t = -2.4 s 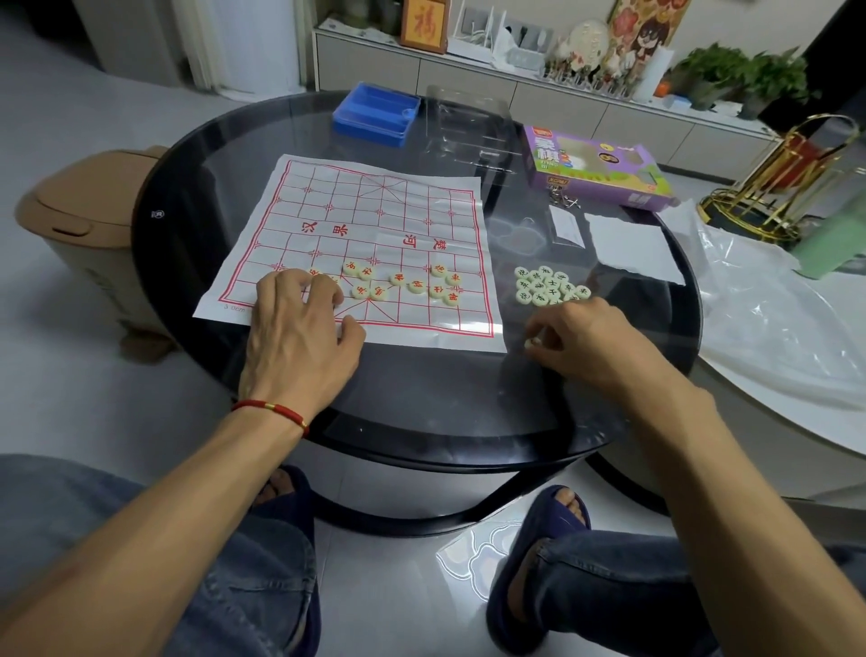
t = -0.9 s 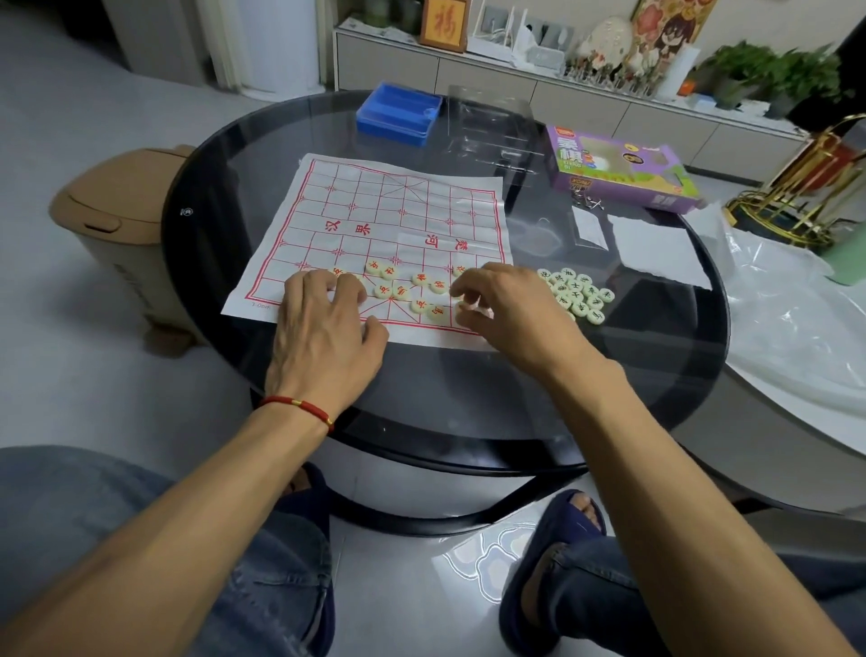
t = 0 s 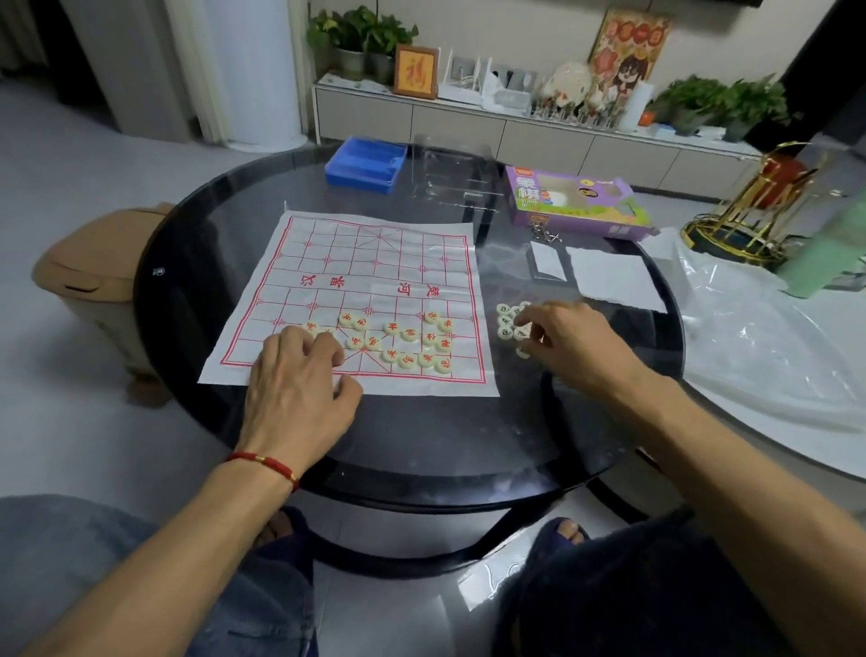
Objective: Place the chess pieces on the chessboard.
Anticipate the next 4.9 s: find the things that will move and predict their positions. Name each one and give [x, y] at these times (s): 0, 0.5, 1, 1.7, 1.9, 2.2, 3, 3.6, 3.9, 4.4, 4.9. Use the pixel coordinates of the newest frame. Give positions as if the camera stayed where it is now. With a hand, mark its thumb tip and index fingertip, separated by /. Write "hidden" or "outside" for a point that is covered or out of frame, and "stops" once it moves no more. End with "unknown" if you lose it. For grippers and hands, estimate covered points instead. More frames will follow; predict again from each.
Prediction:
left hand: [343, 377]/[332, 361] [349, 331]/[339, 315] [328, 280]/[326, 255] [327, 274]/[331, 249] [331, 275]/[331, 248] [321, 254]/[322, 234] [298, 262]/[291, 248] [311, 275]/[299, 249] [314, 275]/[301, 246] [315, 275]/[302, 252] [316, 275]/[302, 253]
right hand: [522, 342]/[520, 323] [514, 355]/[512, 353] [510, 354]/[509, 352] [373, 255]/[370, 238] [405, 251]/[403, 237] [519, 303]/[512, 289] [494, 304]/[491, 296] [395, 253]/[407, 246] [459, 229]/[476, 249] [520, 313]/[510, 304] [509, 302]/[491, 288]

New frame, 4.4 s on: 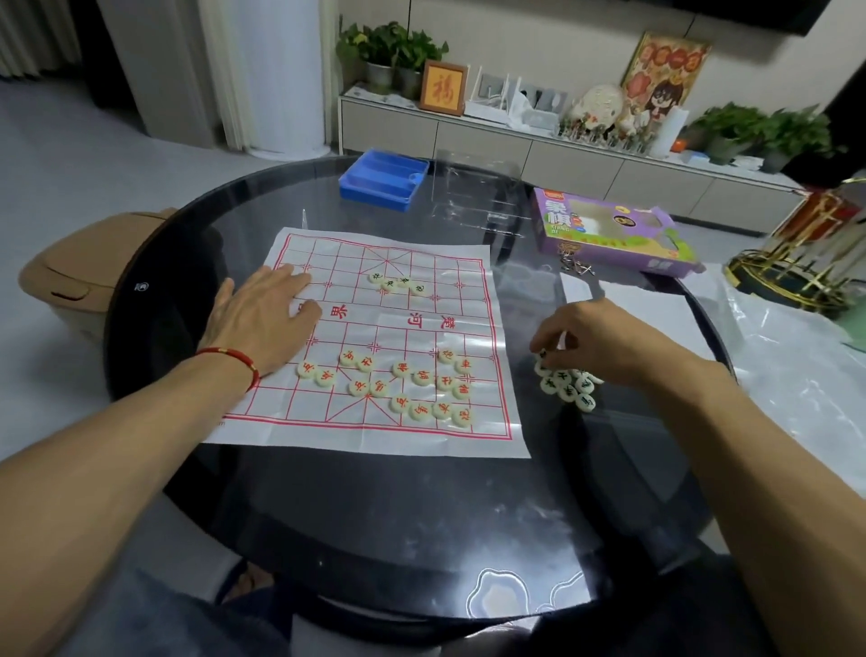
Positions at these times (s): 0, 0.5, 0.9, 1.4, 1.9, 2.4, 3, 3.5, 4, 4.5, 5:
round chess piece, black character: hidden hidden hidden [497, 307] [428, 280] stops
round chess piece, black character: hidden hidden hidden hidden hidden hidden hidden hidden [549, 384] [539, 382] [529, 379]
right hand: [547, 358]/[535, 346] [535, 343]/[514, 325] [532, 351]/[510, 328] [501, 318]/[493, 301] [443, 273]/[448, 259] [567, 347]/[567, 333] [535, 319]/[543, 307] [463, 285]/[471, 282] [541, 351]/[533, 338] [540, 385]/[536, 374] [533, 384]/[517, 368]

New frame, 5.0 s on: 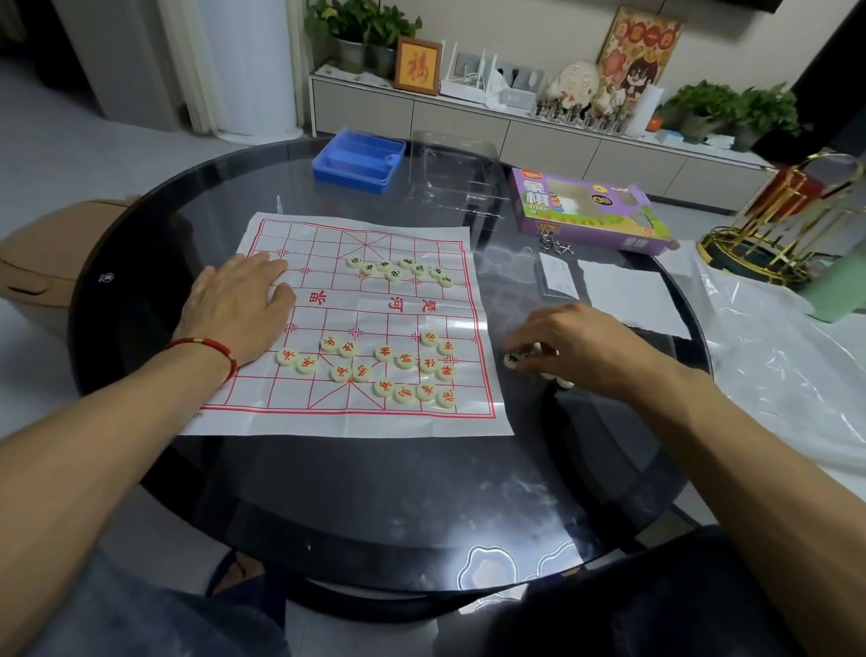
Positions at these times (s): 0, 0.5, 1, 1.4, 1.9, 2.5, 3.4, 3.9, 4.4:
round chess piece, black character: [511, 359] [380, 272] [314, 260] stops
round chess piece, black character: hidden hidden hidden hidden [538, 333] [324, 237] [325, 252] stops
round chess piece, black character: hidden hidden hidden hidden hidden hidden hidden [561, 355] [492, 284]
right hand: [516, 364]/[499, 348] [376, 277]/[371, 264] [319, 253]/[318, 237] [524, 314]/[517, 308] [541, 338]/[538, 329] [335, 234]/[332, 222] [577, 343]/[574, 336] [552, 341]/[544, 330] [491, 290]/[486, 277]

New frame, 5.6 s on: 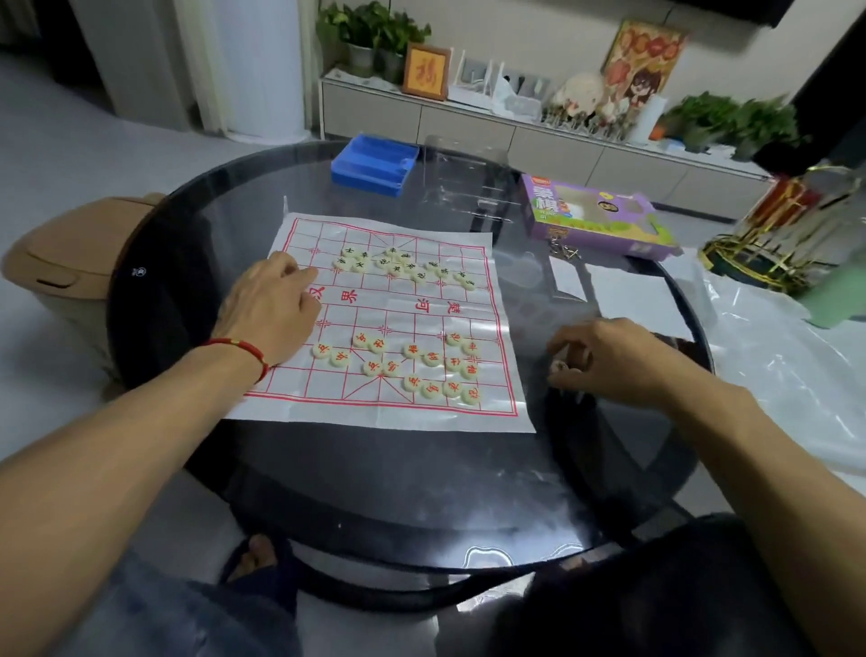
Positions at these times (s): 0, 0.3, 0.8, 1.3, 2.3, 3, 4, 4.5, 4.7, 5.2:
round chess piece, black character: [468, 284] [468, 284] hidden hidden [534, 310] [522, 272] [519, 265] hidden hidden hidden
round chess piece, black character: [558, 367] [543, 341] [425, 253] [440, 261] [473, 277] stops
round chess piece, black character: [575, 376] [575, 376] [575, 376] [575, 376] [575, 376] [575, 376] [575, 376] [490, 279] [495, 275] [491, 266]
left hand: [313, 288]/[309, 264] [317, 289]/[310, 265] [321, 290]/[317, 262] [328, 297]/[322, 271] [377, 315]/[367, 290] [359, 291]/[357, 277] stops
right hand: [552, 374]/[551, 357] [546, 348]/[540, 340] [430, 256]/[423, 243] [497, 293]/[484, 279] [518, 317]/[535, 310] [515, 273]/[534, 270] [520, 265]/[522, 255] [492, 277]/[488, 269] [496, 266]/[492, 261] [489, 267]/[482, 258]

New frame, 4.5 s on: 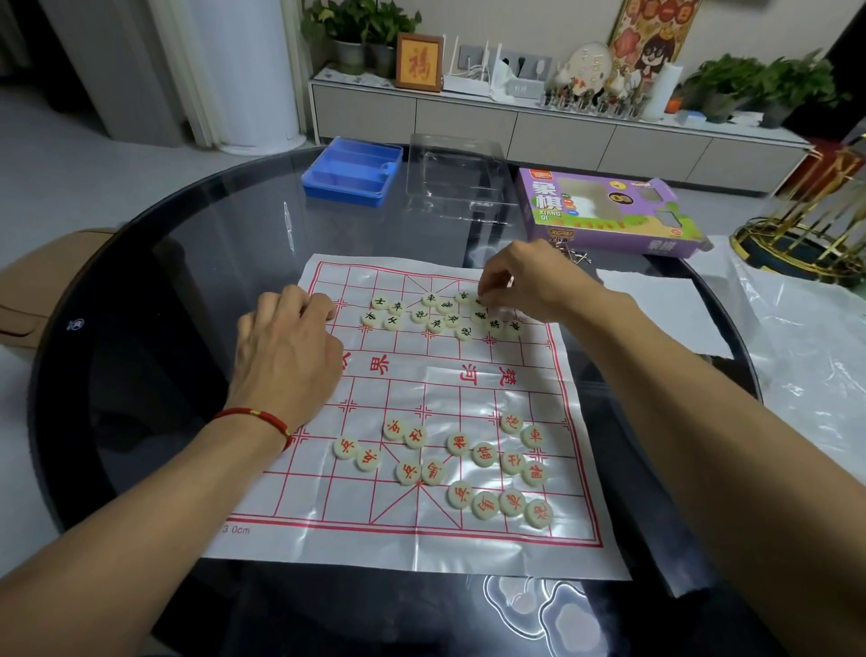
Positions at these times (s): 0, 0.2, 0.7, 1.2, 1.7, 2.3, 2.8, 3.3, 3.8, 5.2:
round chess piece, black character: [379, 302] [379, 302] [379, 302] [379, 302] [379, 302] [380, 299] [389, 282] [399, 276] stops
round chess piece, black character: [480, 302] [487, 298] [482, 287] [352, 266] stops
right hand: [485, 296]/[481, 287] [489, 284]/[485, 277] [482, 285]/[474, 274] [357, 265]/[348, 257] [360, 269]/[358, 260] [381, 294]/[378, 288] [387, 276]/[389, 270] [417, 263]/[394, 260] [413, 274]/[399, 264] [391, 321]/[381, 302]

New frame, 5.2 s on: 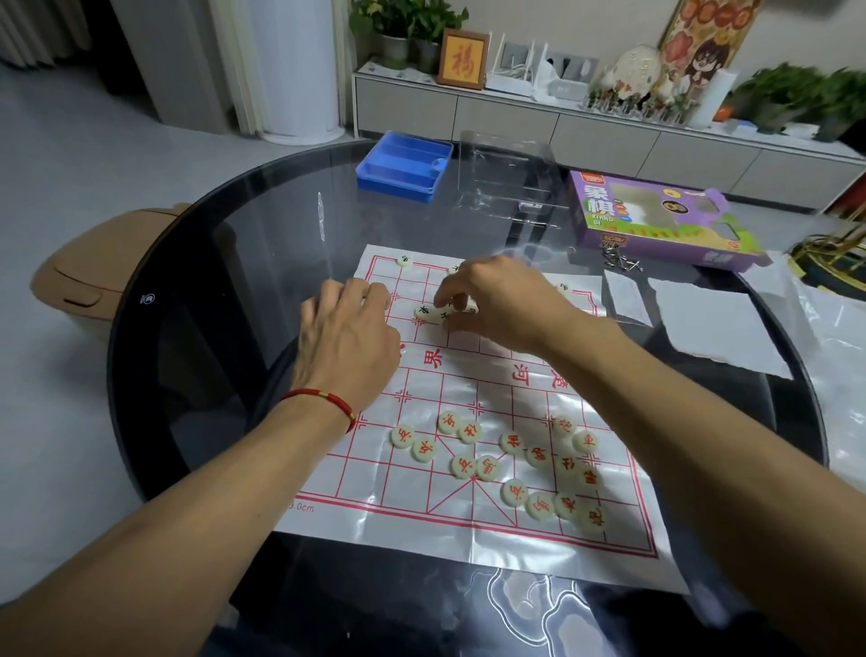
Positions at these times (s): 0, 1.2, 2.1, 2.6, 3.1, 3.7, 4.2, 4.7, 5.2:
round chess piece, black character: hidden [565, 331] [565, 331] [565, 331] [565, 331] [567, 331] [545, 335] stops
round chess piece, black character: [445, 314] [512, 276] stops
round chess piece, black character: [514, 296] [514, 296] [599, 344] [603, 347] [604, 347] hidden hidden hidden hidden
right hand: [444, 316]/[434, 296] [525, 270]/[518, 260] [602, 353]/[597, 332] [607, 353]/[600, 334] [609, 355]/[603, 333] [574, 331]/[571, 316] [546, 326]/[549, 310] [548, 341]/[546, 329] [547, 340]/[545, 325]

